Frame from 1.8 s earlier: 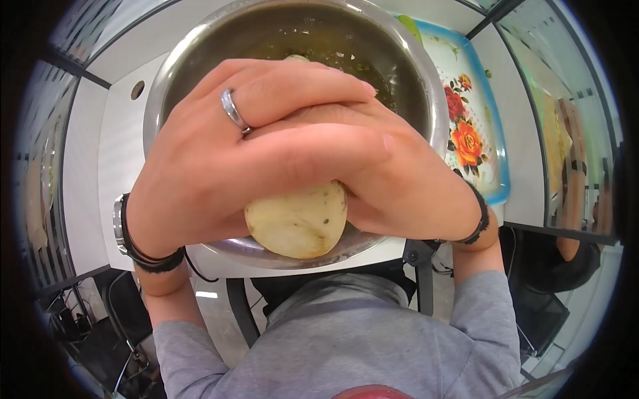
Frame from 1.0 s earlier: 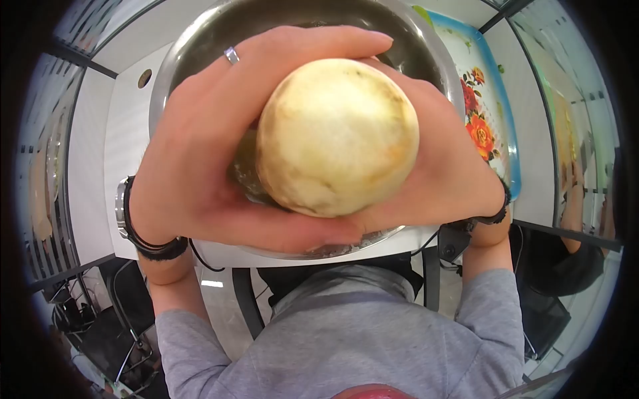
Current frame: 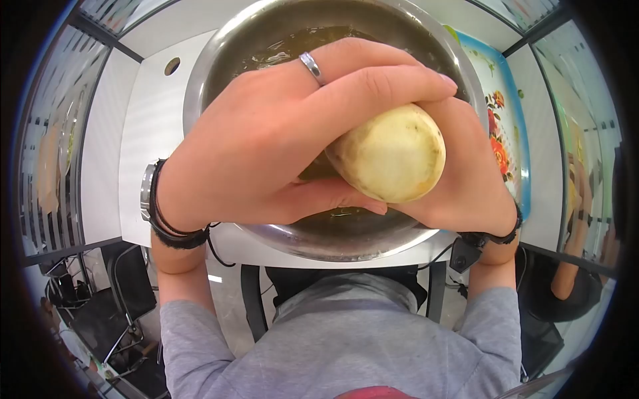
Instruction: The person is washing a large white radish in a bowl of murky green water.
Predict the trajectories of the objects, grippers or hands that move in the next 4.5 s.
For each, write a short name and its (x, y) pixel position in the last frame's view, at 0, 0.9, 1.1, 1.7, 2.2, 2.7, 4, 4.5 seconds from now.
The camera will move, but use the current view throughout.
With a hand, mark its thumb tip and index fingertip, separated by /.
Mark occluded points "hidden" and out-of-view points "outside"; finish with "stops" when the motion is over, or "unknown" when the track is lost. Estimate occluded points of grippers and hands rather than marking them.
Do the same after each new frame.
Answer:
large white radish: (385, 154) (401, 141) (402, 160) (404, 137) (402, 163) (397, 162) (358, 191) (369, 175)
left hand: (371, 204)/(432, 85) (381, 177)/(442, 95) (380, 155)/(438, 125) (395, 212)/(416, 74) (380, 163)/(443, 127) (383, 191)/(438, 106) (372, 206)/(439, 123) (379, 297)/(407, 74)
right hand: (364, 200)/(360, 96) (364, 173)/(363, 76) (368, 155)/(361, 76) (364, 224)/(366, 84) (361, 183)/(362, 87) (374, 203)/(369, 92) (358, 190)/(332, 153) (353, 240)/(341, 114)

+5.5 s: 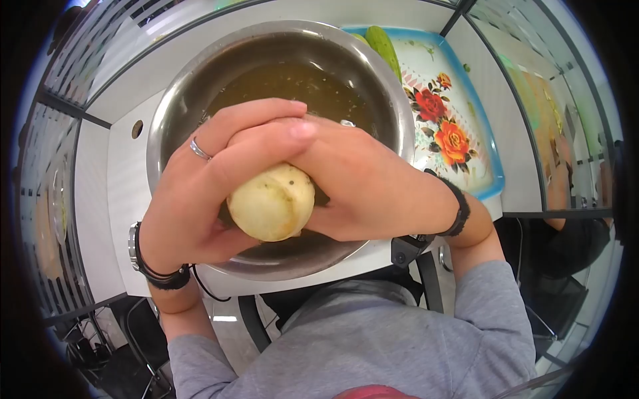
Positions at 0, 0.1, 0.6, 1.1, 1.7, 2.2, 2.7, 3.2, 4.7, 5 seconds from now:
large white radish: (272, 198) (275, 206) (274, 220) (270, 188) (275, 206) (276, 160) (277, 158) (290, 205) (277, 156) (281, 185)
left hand: (297, 224)/(315, 136) (294, 215)/(316, 167) (299, 242)/(325, 162) (280, 293)/(280, 97) (289, 221)/(317, 130) (304, 214)/(327, 196) (276, 200)/(313, 172) (309, 268)/(311, 127) (279, 182)/(308, 138) (284, 193)/(314, 140)
right hand: (279, 206)/(246, 161) (282, 197)/(235, 166) (282, 210)/(243, 176) (274, 249)/(251, 153) (292, 199)/(247, 171) (288, 193)/(235, 179) (293, 183)/(242, 169) (296, 233)/(258, 166) (302, 179)/(271, 174) (307, 186)/(284, 181)

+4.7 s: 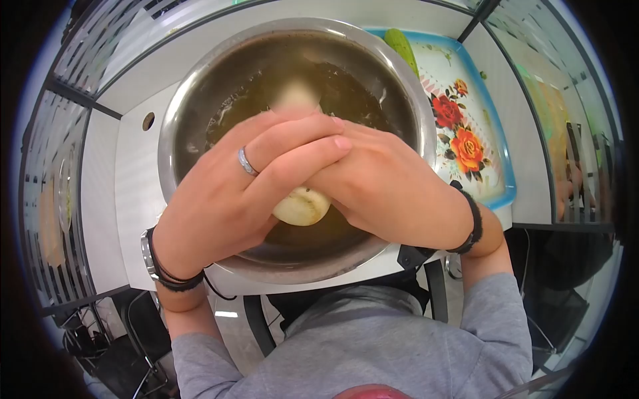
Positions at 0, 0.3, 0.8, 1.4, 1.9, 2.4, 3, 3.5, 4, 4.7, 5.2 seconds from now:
large white radish: (300, 160) (301, 190) (297, 147) (302, 149) (305, 183) (291, 125) (306, 184) (301, 130) (304, 140) (298, 130) (298, 127)
left hand: (298, 186)/(334, 143) (304, 198)/(341, 145) (302, 179)/(344, 153) (298, 180)/(340, 144) (300, 187)/(341, 149) (310, 188)/(353, 174) (299, 187)/(341, 142) (299, 183)/(352, 154) (304, 180)/(348, 148) (309, 186)/(354, 164) (310, 191)/(356, 168)
right hand: (323, 184)/(292, 178) (327, 192)/(305, 185) (330, 182)/(285, 169) (326, 181)/(295, 172) (329, 188)/(304, 181) (319, 199)/(272, 174) (333, 189)/(302, 180) (330, 186)/(284, 175) (334, 183)/(285, 171) (329, 187)/(280, 174) (324, 192)/(279, 176)

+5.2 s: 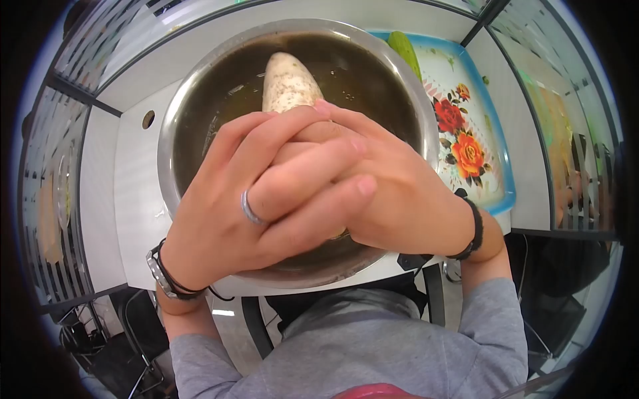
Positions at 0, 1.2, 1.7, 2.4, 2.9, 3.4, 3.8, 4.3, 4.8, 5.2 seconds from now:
large white radish: (300, 130) (295, 112) (309, 188) (302, 145) (350, 116) (310, 137) (288, 127) (229, 139) (222, 132) (209, 140)
left hand: (311, 195)/(360, 175) (320, 210)/(376, 213) (294, 199)/(356, 172) (303, 193)/(354, 181) (220, 115)/(209, 67) (267, 151)/(266, 87) (300, 166)/(265, 65) (236, 124)/(214, 83) (161, 74)/(186, 71) (144, 76)/(162, 71)
right hand: (324, 196)/(280, 180) (316, 209)/(274, 180) (334, 203)/(319, 198) (320, 198)/(289, 185) (366, 98)/(401, 80) (331, 160)/(327, 92) (321, 161)/(316, 52) (337, 113)/(320, 73) (360, 85)/(345, 64) (375, 63)/(366, 46)

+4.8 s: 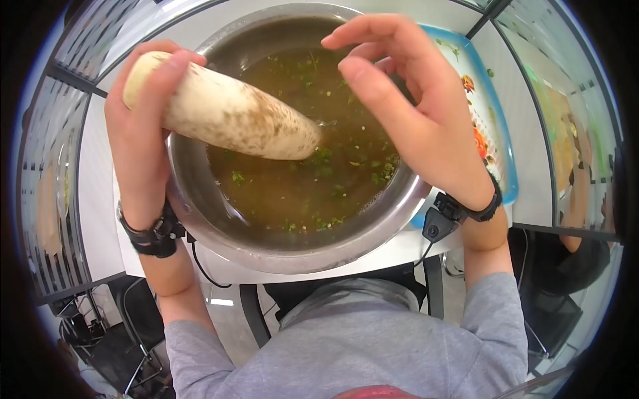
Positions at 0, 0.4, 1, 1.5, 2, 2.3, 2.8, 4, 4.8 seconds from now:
large white radish: (220, 110) (207, 119) (197, 117) (205, 111) (191, 120) (200, 120) (203, 110) (197, 124) (180, 104)
left hand: (160, 51)/(185, 49) (142, 55)/(161, 51) (133, 61)/(150, 51) (106, 68)/(120, 59) (147, 87)/(164, 63) (114, 73)/(130, 55) (104, 73)/(116, 60) (86, 108)/(98, 78) (88, 102)/(96, 78)
right hand: (364, 61)/(348, 41) (380, 40)/(370, 24) (360, 59)/(355, 60) (361, 54)/(360, 61) (343, 82)/(351, 79) (347, 82)/(343, 71) (357, 68)/(343, 57) (348, 86)/(343, 73) (358, 80)/(340, 79)

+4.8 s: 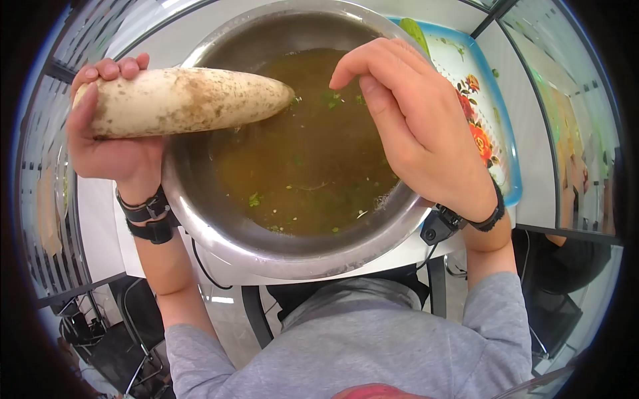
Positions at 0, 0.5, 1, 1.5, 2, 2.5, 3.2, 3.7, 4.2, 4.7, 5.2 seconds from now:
large white radish: (182, 102) (196, 124) (183, 99) (194, 131) (191, 106) (194, 121) (199, 110) (187, 113) (202, 109) (185, 111) (202, 112)
left hand: (85, 101)/(93, 75) (141, 80)/(161, 59) (93, 87)/(101, 66) (132, 113)/(151, 76) (96, 87)/(110, 62) (143, 81)/(156, 59) (90, 89)/(100, 62) (144, 80)/(155, 55) (92, 82)/(106, 59) (145, 68)/(156, 52) (92, 77)/(107, 59)
right hand: (372, 80)/(352, 78) (352, 101)/(350, 83) (366, 92)/(339, 76) (354, 82)/(358, 96) (439, 47)/outside (421, 27)/(403, 7) (433, 34)/(414, 13) (428, 26)/(417, 3) (424, 41)/(406, 12) (409, 48)/(396, 24) (401, 57)/(389, 35)

